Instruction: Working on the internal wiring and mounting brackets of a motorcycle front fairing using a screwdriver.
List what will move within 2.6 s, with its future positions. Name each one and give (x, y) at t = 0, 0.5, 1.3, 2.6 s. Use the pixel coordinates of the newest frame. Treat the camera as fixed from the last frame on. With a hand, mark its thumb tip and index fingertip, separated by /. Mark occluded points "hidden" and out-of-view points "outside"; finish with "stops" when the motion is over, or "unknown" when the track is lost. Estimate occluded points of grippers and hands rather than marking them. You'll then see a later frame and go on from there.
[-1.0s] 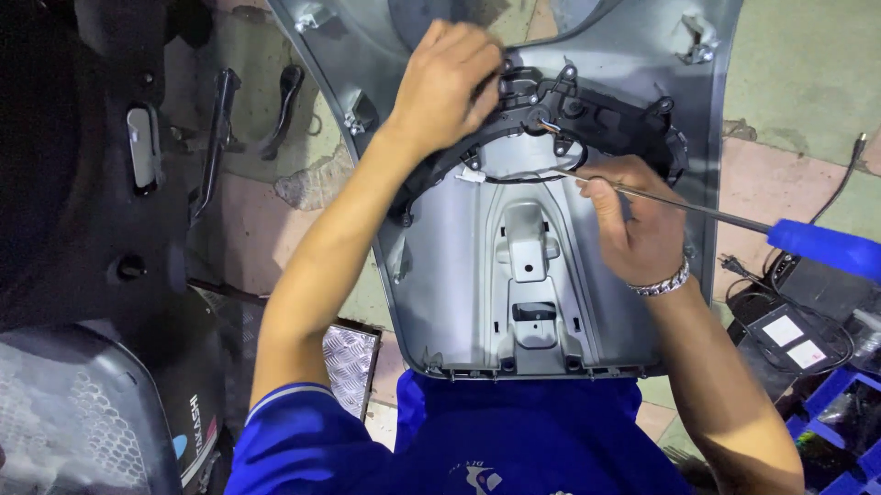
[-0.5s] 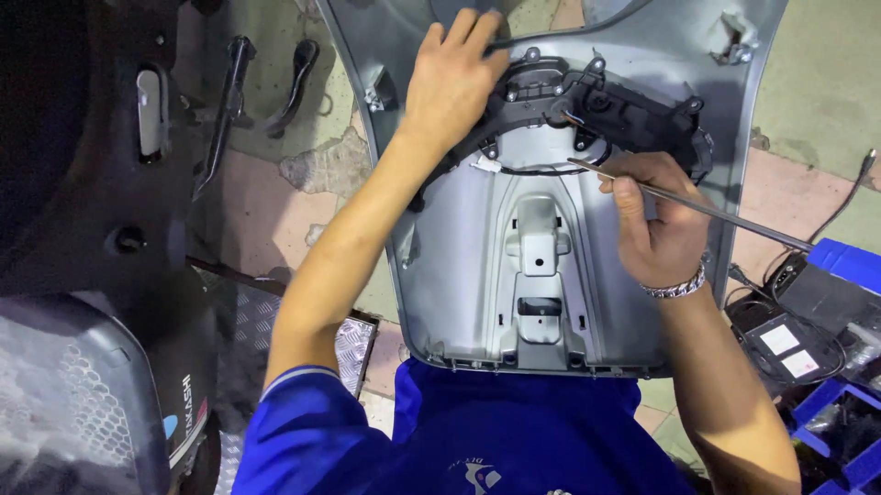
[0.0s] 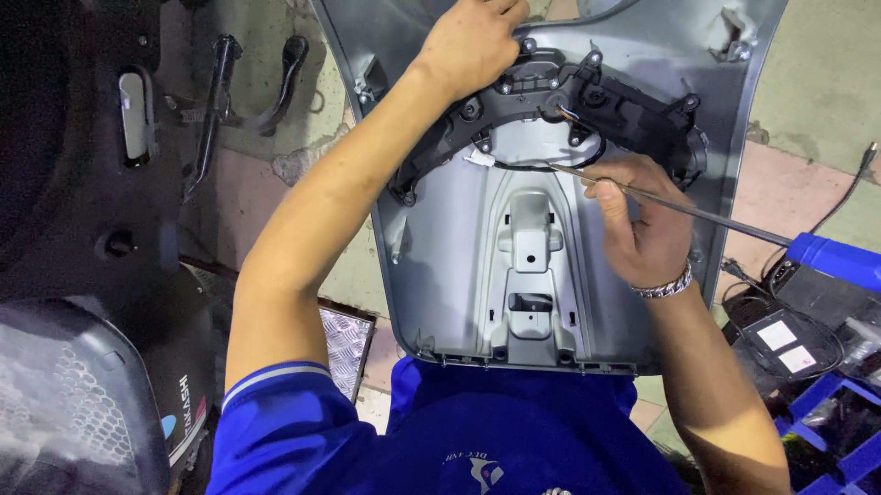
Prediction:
long screwdriver with blue handle: (754, 231) (750, 224) (635, 297) (513, 352)
small metal screw: hidden hidden (449, 265) (419, 235)
left hand: (497, 50)/(494, 56) (484, 68)/(491, 58) (451, 272)/(456, 255) (424, 246)/(410, 223)
right hand: (603, 182)/(587, 177) (600, 180)/(587, 183) (522, 272)/(509, 270) (434, 265)/(428, 249)

